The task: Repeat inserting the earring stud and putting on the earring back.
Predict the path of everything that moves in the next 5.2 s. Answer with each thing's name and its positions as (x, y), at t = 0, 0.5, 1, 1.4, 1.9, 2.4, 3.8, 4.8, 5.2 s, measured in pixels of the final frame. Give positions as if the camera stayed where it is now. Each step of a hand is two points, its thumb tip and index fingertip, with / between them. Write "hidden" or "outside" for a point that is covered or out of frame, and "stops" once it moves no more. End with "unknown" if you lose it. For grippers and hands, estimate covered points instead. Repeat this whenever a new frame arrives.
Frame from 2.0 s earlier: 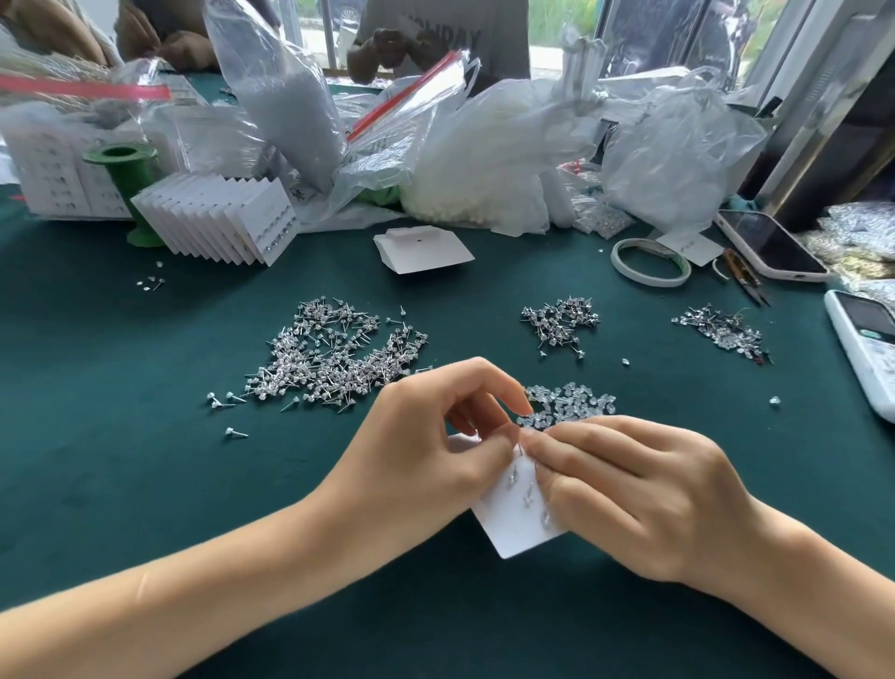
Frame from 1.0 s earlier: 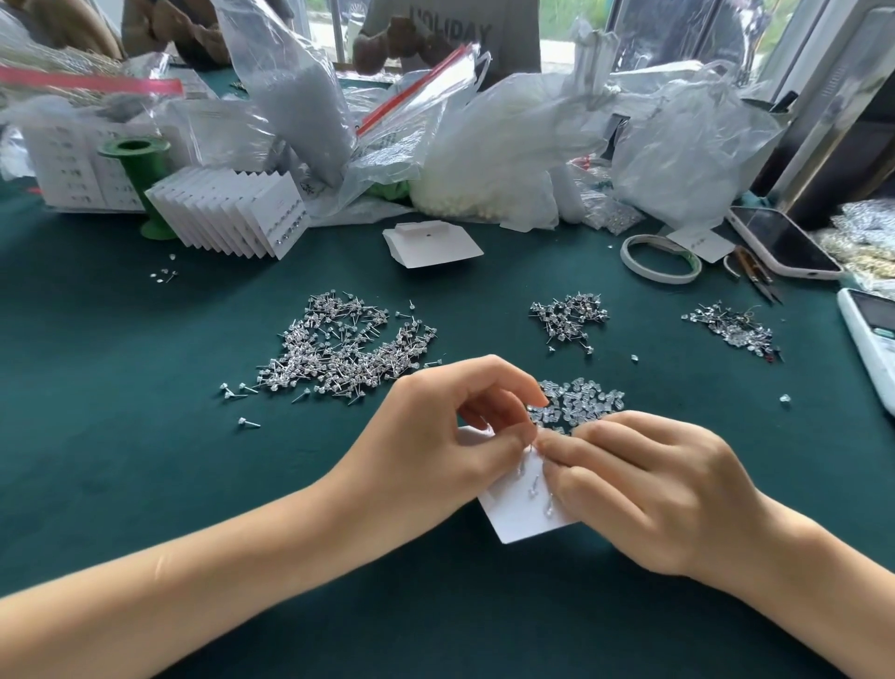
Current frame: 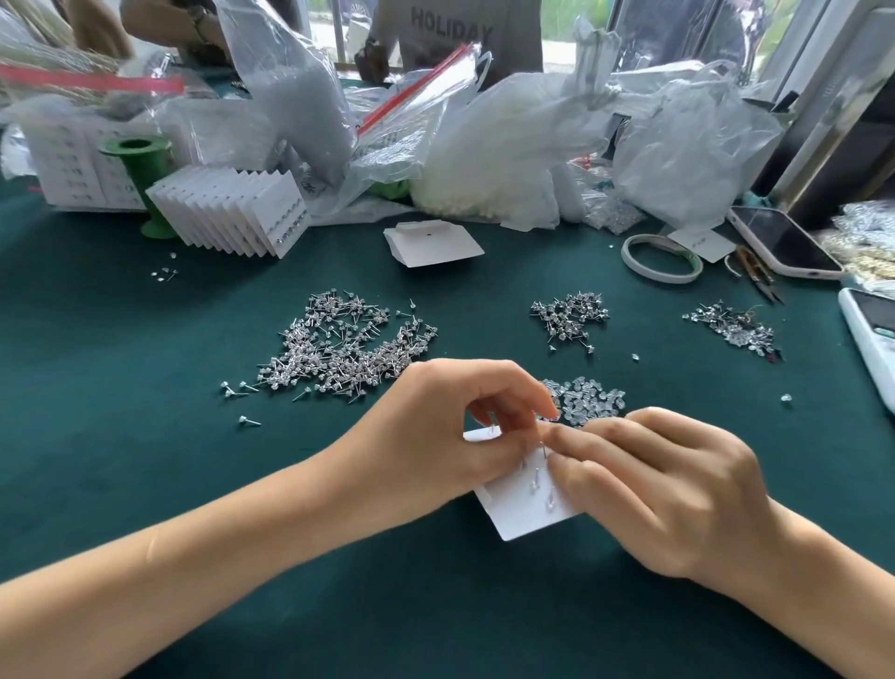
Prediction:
white card with stud earrings: (523, 480) (524, 475) (524, 480) (584, 347) (559, 362) (616, 327) (507, 488) (503, 508) (501, 511)
left hand: (531, 432)/(553, 414) (531, 426)/(545, 408) (524, 434)/(546, 416) (498, 336)/(511, 336) (508, 374)/(511, 378) (500, 366)/(512, 363) (514, 397)/(519, 376) (503, 452)/(538, 446) (510, 453)/(536, 450)
right hand: (562, 436)/(572, 465) (559, 428)/(578, 462) (557, 426)/(572, 462) (561, 382)/(588, 376) (586, 375)/(561, 364) (638, 348)/(624, 334) (557, 456)/(548, 477) (551, 466)/(545, 489) (550, 467)/(543, 491)

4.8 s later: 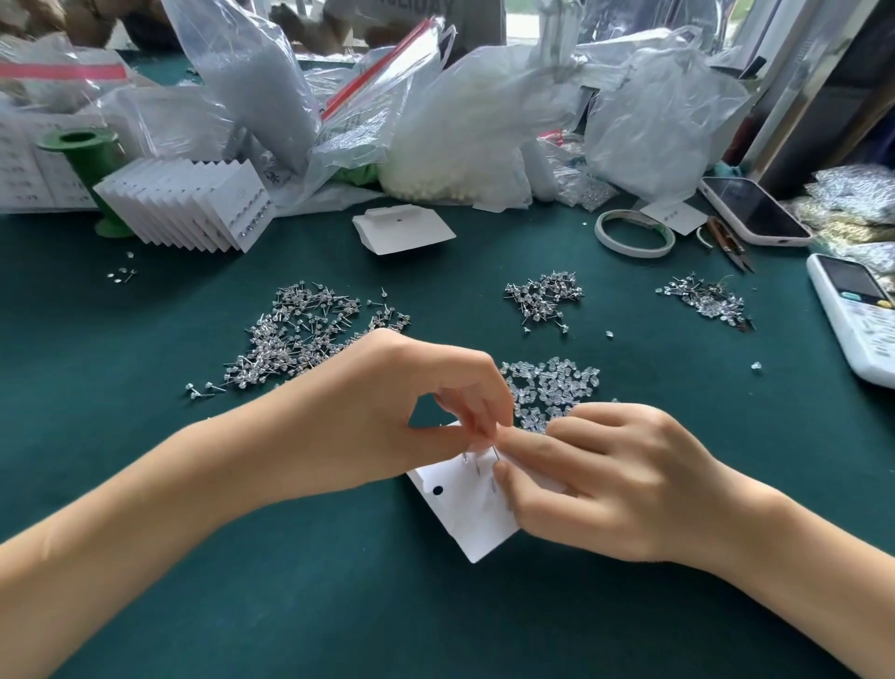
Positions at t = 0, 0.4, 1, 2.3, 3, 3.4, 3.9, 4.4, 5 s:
white card with stud earrings: (480, 493) (477, 496) (480, 495) (482, 496) (484, 471) (511, 342) (465, 360) stops
left hand: (476, 437)/(509, 430) (483, 438)/(507, 433) (485, 439)/(518, 411) (495, 454)/(527, 438) (497, 420)/(531, 401) (538, 399)/(518, 272) (489, 404)/(474, 289) stops
right hand: (525, 448)/(520, 471) (525, 450)/(519, 474) (523, 449)/(521, 473) (520, 449)/(529, 469) (519, 424)/(531, 450) (511, 370)/(507, 352) (556, 327)/(564, 329) (538, 318)/(561, 324) (512, 361)/(509, 357)

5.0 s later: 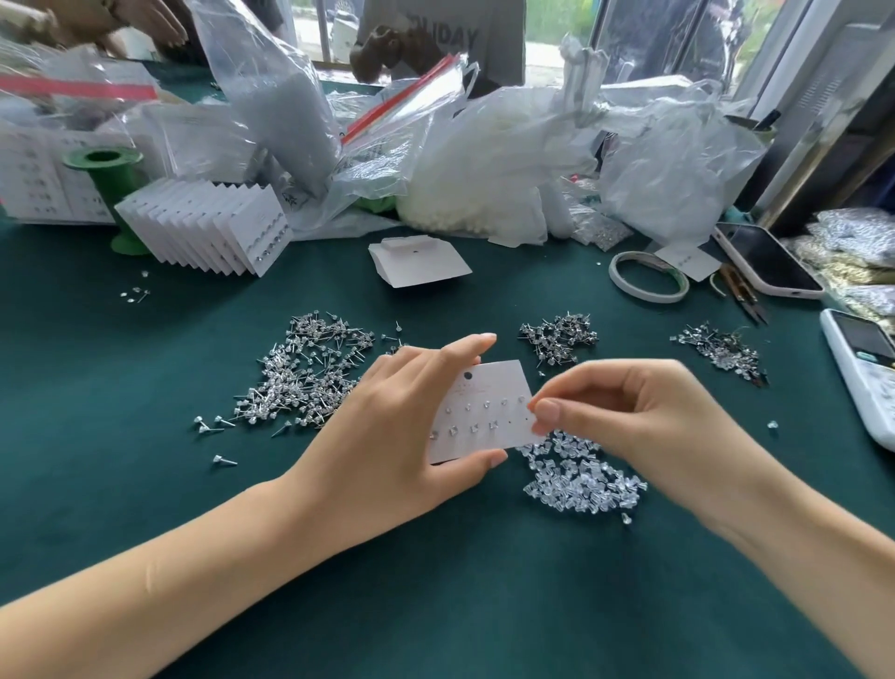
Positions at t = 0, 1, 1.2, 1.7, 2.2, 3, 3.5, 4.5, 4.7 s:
silver rhinestone stud: (533, 412) (515, 405) (508, 409) (510, 415) (515, 425) (519, 421) stops
silver rhinestone stud: hidden hidden hidden (584, 365) (538, 404) (545, 405) (544, 408) (538, 417) (540, 414)
right hand: (531, 415)/(529, 411) (598, 347)/(603, 354) (578, 369)/(584, 355) (591, 362)/(588, 357) (549, 414)/(549, 406) (558, 411)/(558, 405) (558, 412)/(558, 406) (547, 422)/(546, 418) (559, 403)/(560, 393)

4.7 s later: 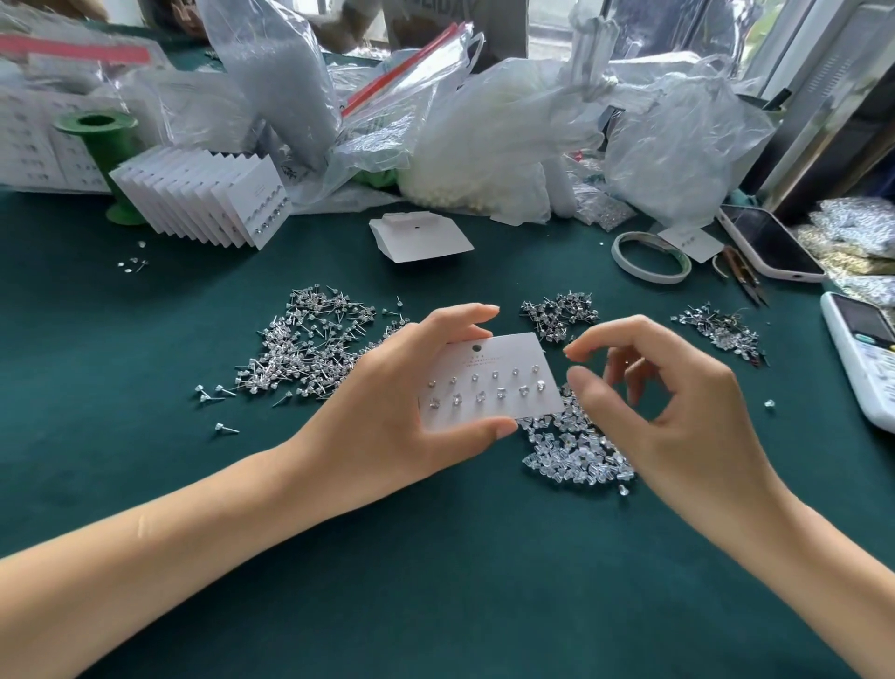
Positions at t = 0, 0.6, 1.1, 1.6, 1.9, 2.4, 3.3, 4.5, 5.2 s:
white card with stud earrings: (487, 381) (502, 401) (502, 398) (565, 317) (552, 324) (558, 316) (473, 482) stops
silver rhinestone stud: (524, 391) (542, 417) hidden hidden hidden hidden hidden hidden hidden
clear earring back: hidden hidden hidden hidden (525, 421) (519, 409) hidden (507, 440) hidden
left hand: (518, 433)/(504, 310) (530, 453)/(525, 327) (527, 451)/(523, 328) (495, 403)/(501, 388) (519, 422)/(523, 417) (507, 418)/(514, 405) (499, 431)/(523, 407) (500, 438)/(527, 402) (498, 451)/(530, 425)
right hand: (561, 376)/(562, 366) (552, 389)/(522, 408) (546, 415)/(521, 399) (607, 344)/(587, 328) (594, 349)/(574, 331) (598, 346)/(583, 327) (533, 443)/(500, 441) (522, 453)/(501, 444) (534, 445)/(500, 447)

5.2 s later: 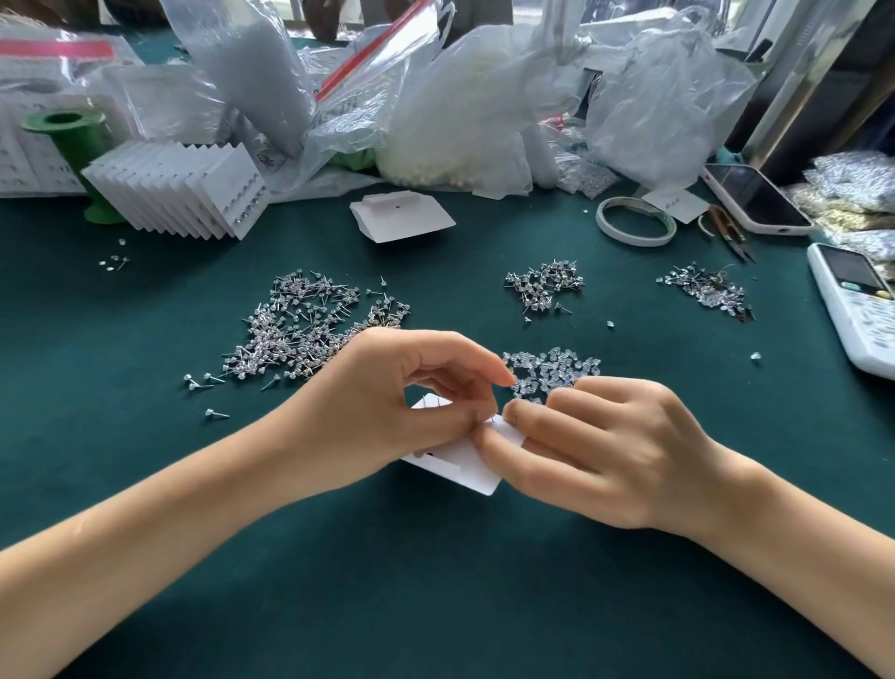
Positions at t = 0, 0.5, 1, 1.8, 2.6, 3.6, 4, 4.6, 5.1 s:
white card with stud earrings: (459, 449) (455, 454) (453, 437) (595, 238) (462, 423) (446, 458) (448, 459) (444, 463) (443, 471)
left hand: (483, 415)/(513, 387) (481, 423)/(520, 401) (484, 403)/(510, 376) (498, 405)/(505, 399) (441, 280)/(441, 285) (502, 407)/(508, 421) (516, 412)/(514, 420) (504, 420)/(508, 426) (498, 432)/(504, 436)
right hand: (520, 408)/(485, 411) (522, 409)/(477, 422) (513, 395)/(482, 404) (612, 267)/(631, 254) (544, 387)/(513, 393) (516, 405)/(474, 426) (513, 406)/(474, 423) (505, 408)/(469, 428) (511, 410)/(470, 442)

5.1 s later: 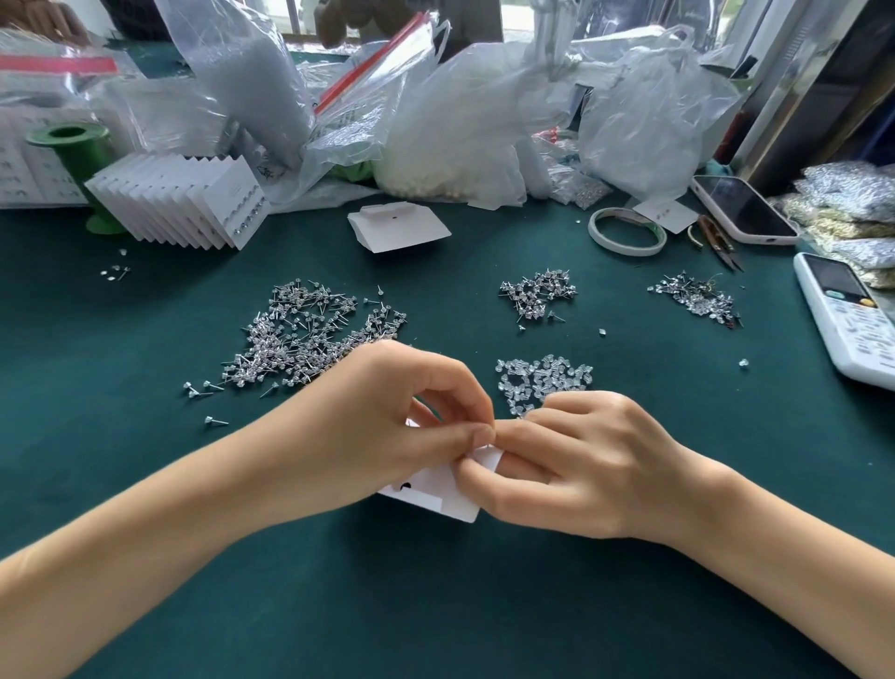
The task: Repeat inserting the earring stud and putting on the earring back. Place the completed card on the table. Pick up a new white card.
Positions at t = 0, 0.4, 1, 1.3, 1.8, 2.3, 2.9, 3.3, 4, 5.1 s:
white card with stud earrings: (438, 477) (434, 483) (417, 481) (418, 483) (421, 433) (399, 301) (256, 208) (255, 209) (236, 198) (236, 198)
blank white card: (403, 227) (403, 227) (403, 227) (403, 227) (403, 227) (403, 227) (403, 227) (403, 227) (400, 231) (346, 277)
left hand: (492, 438)/(497, 442) (490, 445)/(495, 448) (484, 444)/(485, 447) (483, 447)/(489, 450) (495, 376)/(489, 378) (330, 305)/(337, 310) (242, 203)/(243, 220) (232, 193)/(223, 221) (310, 188)/(292, 237) (364, 323)/(334, 225)
right hand: (504, 417)/(465, 448) (499, 433)/(465, 454) (496, 420)/(455, 448) (495, 431)/(460, 454) (513, 397)/(472, 413) (444, 323)/(443, 297) (270, 213)/(274, 183) (254, 206)/(272, 173) (401, 256)/(408, 226) (374, 258)/(386, 275)

